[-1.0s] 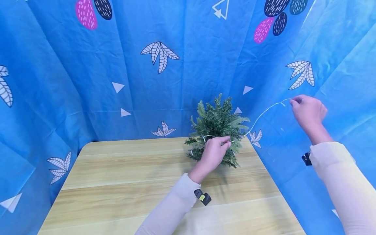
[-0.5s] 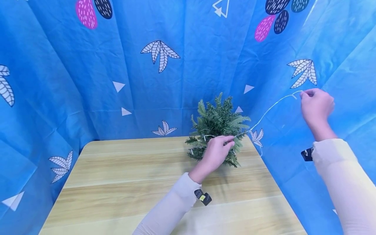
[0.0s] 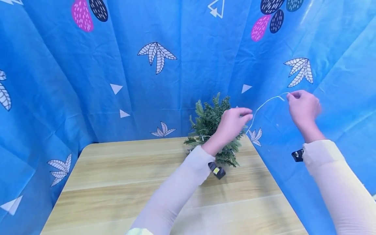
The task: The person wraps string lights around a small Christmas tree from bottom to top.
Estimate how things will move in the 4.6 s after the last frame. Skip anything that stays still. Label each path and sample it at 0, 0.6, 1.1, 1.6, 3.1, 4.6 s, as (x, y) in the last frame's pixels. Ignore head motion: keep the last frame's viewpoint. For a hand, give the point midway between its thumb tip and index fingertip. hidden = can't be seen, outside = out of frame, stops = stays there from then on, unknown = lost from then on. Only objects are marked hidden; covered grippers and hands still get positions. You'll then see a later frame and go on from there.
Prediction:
white string lights: (253, 121) (257, 106) (264, 103) (254, 99) (235, 109) (207, 118)
left hand: (251, 114) (263, 100) (265, 99) (252, 93) (225, 85) (207, 96)
right hand: (288, 91) (264, 101) (263, 107) (257, 118) (240, 139) (209, 130)

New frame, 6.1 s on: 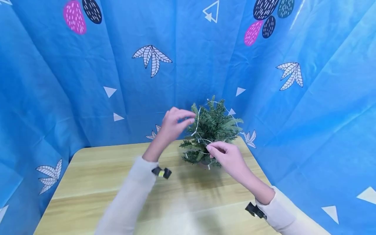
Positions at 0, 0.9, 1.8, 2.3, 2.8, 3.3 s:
white string lights: (197, 129) (212, 140) (218, 127) (219, 120) stops
left hand: (193, 117) (204, 139) (209, 131) (215, 126) (218, 124) (217, 124)
right hand: (205, 148) (222, 148) (237, 118) (227, 102) (221, 96) (222, 103)

